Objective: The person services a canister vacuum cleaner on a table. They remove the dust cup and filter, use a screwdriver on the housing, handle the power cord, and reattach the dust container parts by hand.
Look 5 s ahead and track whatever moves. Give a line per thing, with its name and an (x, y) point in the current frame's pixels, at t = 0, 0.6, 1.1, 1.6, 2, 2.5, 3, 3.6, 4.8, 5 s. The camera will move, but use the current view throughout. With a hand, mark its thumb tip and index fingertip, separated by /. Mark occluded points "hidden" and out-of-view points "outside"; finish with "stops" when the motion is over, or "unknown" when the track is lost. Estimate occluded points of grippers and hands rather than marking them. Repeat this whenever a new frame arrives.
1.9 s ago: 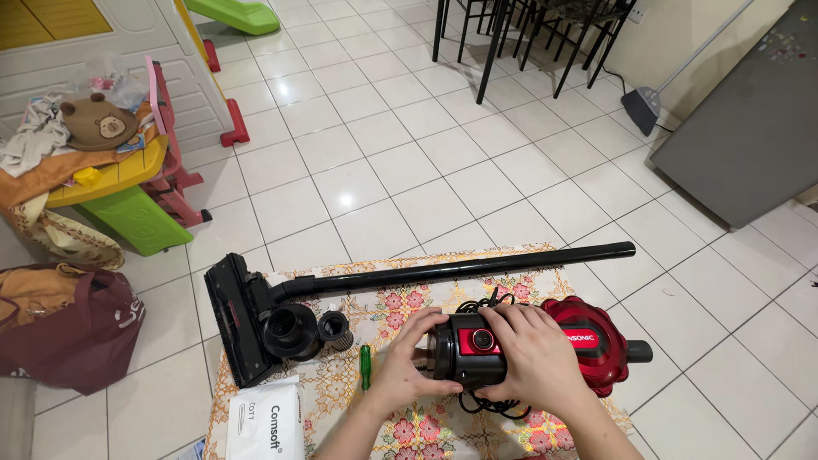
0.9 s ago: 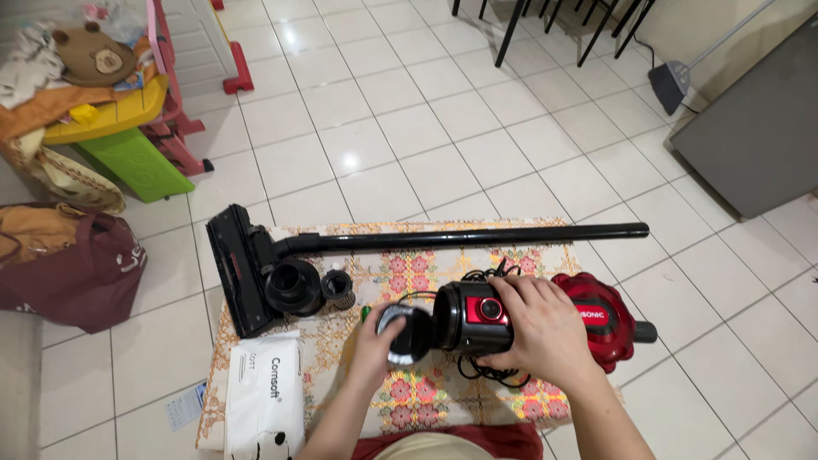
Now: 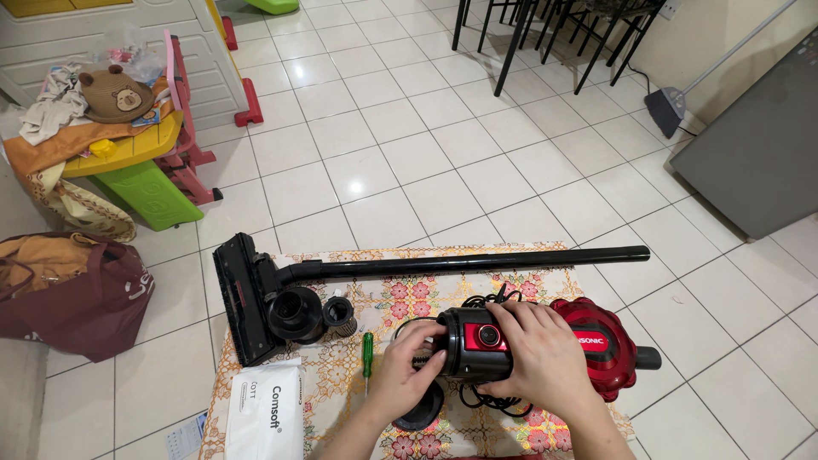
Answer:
black foam filter disc: hidden hidden hidden hidden hidden hidden (439, 355) hidden (419, 328) (414, 318)
left hand: (440, 356)/(440, 333) (440, 365)/(445, 331) (441, 359)/(440, 347) (432, 354)/(430, 346) (435, 363)/(428, 356) (430, 360)/(431, 348) (441, 368)/(442, 340) (449, 352)/(453, 331) (403, 322)/(405, 302) (392, 315)/(397, 299)

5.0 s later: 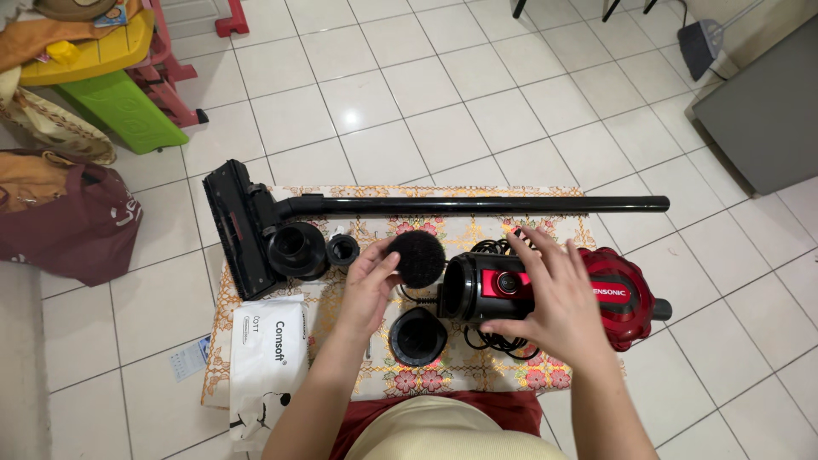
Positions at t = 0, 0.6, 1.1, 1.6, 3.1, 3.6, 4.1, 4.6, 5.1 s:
red and black vacuum body: (552, 294) (560, 295) (560, 295) (560, 295) (575, 304) (578, 305) (572, 304) (561, 303) (562, 304)
black foam filter disc: (415, 258) (386, 337) (408, 329) (407, 324) stops
green-handled screwdriver: (372, 293) (372, 293) (369, 288) (375, 290) (390, 264) (392, 263) (404, 272) (417, 266) (414, 264)
left hand: (394, 254)/(399, 238) (378, 332)/(376, 316) (366, 311)/(365, 292) (369, 299)/(372, 287) (429, 277)/(419, 268) (435, 282)/(424, 265) (420, 309)/(436, 293) (412, 298)/(428, 282) (433, 283)/(419, 274)
right hand: (481, 328)/(515, 234) (387, 339)/(388, 292) (409, 335)/(416, 295) (412, 341)/(420, 286) (502, 350)/(494, 253) (501, 348)/(495, 254) (494, 346)/(492, 255) (481, 347)/(482, 255) (482, 346)/(484, 255)

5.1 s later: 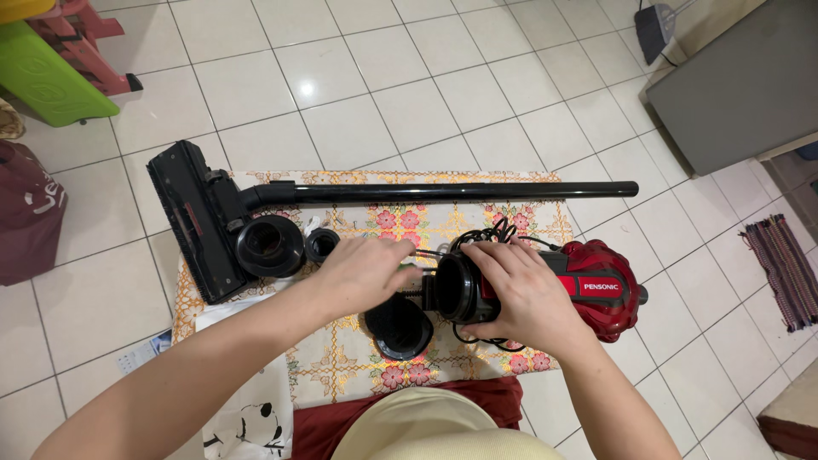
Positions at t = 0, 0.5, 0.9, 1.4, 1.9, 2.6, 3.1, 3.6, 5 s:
red and black vacuum body: (539, 289) (547, 292) (555, 300) (558, 307) (548, 302) (535, 293) (531, 293) (528, 289) (525, 288)
green-handled screwdriver: (414, 270) (425, 275) (435, 280) (436, 280) (431, 276) (417, 270) (406, 273) stops
left hand: (414, 273)/(399, 264) (405, 286)/(411, 273) (403, 294)/(407, 279) (402, 300)/(406, 287) (404, 290)/(410, 276) (395, 278)/(403, 264) (384, 282)/(398, 263) (394, 288)/(395, 269) (385, 282)/(398, 264)
right hand: (465, 335)/(468, 244) (471, 338)/(473, 248) (484, 343)/(482, 253) (486, 349)/(486, 258) (470, 345)/(456, 255) (451, 333)/(442, 252) (443, 333)/(437, 256) (440, 330)/(434, 257) (438, 325)/(432, 257)

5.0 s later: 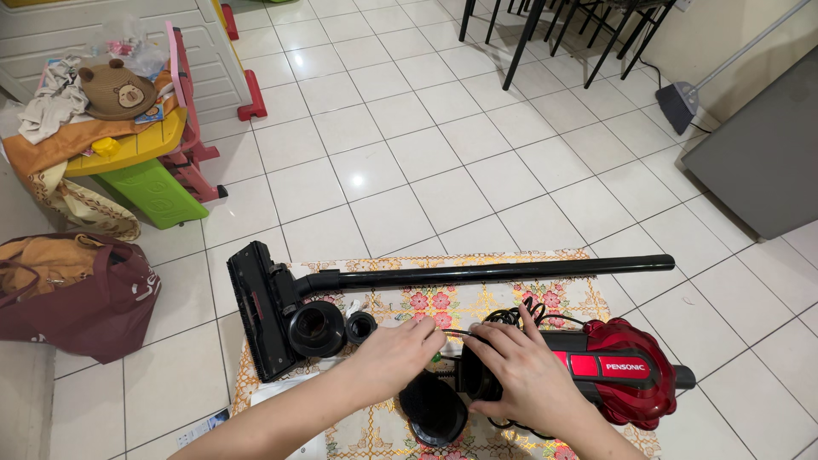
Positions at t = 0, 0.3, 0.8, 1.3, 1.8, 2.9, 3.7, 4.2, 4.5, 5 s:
left hand: (421, 361)/(433, 343) (423, 362)/(424, 354) (423, 359)/(433, 341) (431, 353)/(431, 328) (430, 363)/(439, 349) (417, 368)/(411, 346) (421, 377)/(410, 367) (411, 373)/(420, 357) (432, 377)/(419, 362) (411, 374)/(426, 344)
right hand: (477, 409)/(465, 336) (477, 409)/(466, 336) (476, 407)/(465, 335) (475, 407)/(464, 333) (476, 406)/(465, 334) (477, 405)/(466, 335) (476, 405)/(467, 337) (498, 424)/(485, 327) (497, 426)/(491, 335) (501, 430)/(501, 336)

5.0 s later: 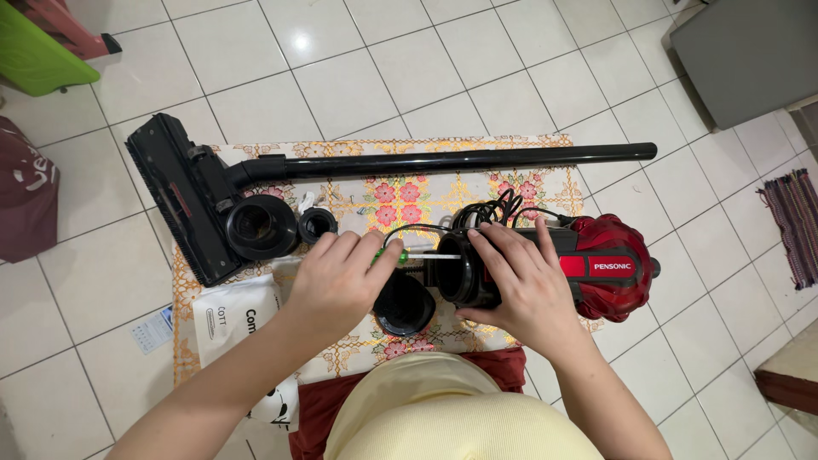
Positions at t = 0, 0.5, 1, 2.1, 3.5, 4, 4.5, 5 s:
red and black vacuum body: (547, 268) (554, 273) (554, 276) (550, 274) (539, 253) stops
green-handled screwdriver: (401, 257) (388, 261) (412, 281) (441, 272) (400, 238) (396, 247) stops
left hand: (378, 271)/(393, 240) (361, 278)/(385, 245) (400, 303)/(417, 269) (419, 289)/(427, 273) (396, 250)/(391, 233) (406, 260)/(389, 237) (391, 259)/(385, 244) (381, 263)/(386, 246)
right hand: (465, 315)/(474, 231) (468, 314)/(489, 241) (471, 319)/(494, 247) (460, 314)/(474, 242) (437, 290)/(445, 220) stops

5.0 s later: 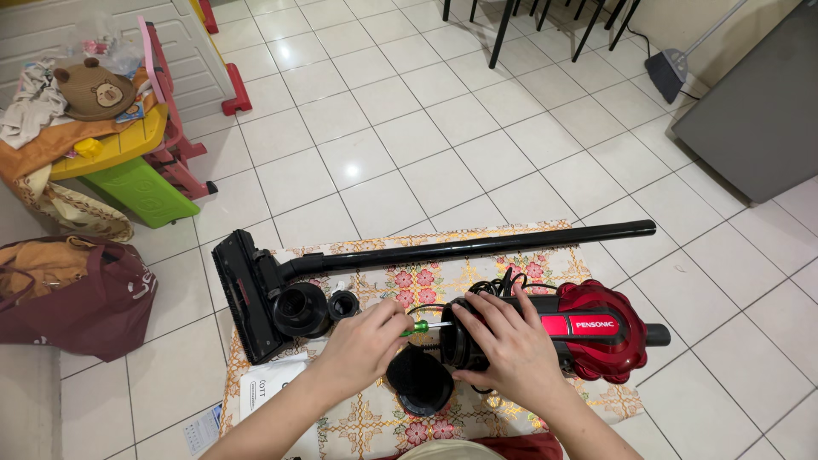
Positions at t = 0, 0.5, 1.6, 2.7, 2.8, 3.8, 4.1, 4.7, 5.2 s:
green-handled screwdriver: (418, 327) (414, 331) (417, 342) (412, 345) (413, 347) (397, 334) (395, 326) (410, 336) (411, 346)
left hand: (405, 344)/(407, 326) (413, 354)/(408, 322) (403, 349)/(407, 335) (415, 365)/(406, 333) (402, 362)/(404, 344) (398, 350)/(399, 331) (402, 332)/(401, 322) (406, 336)/(399, 338) (408, 357)/(408, 335)

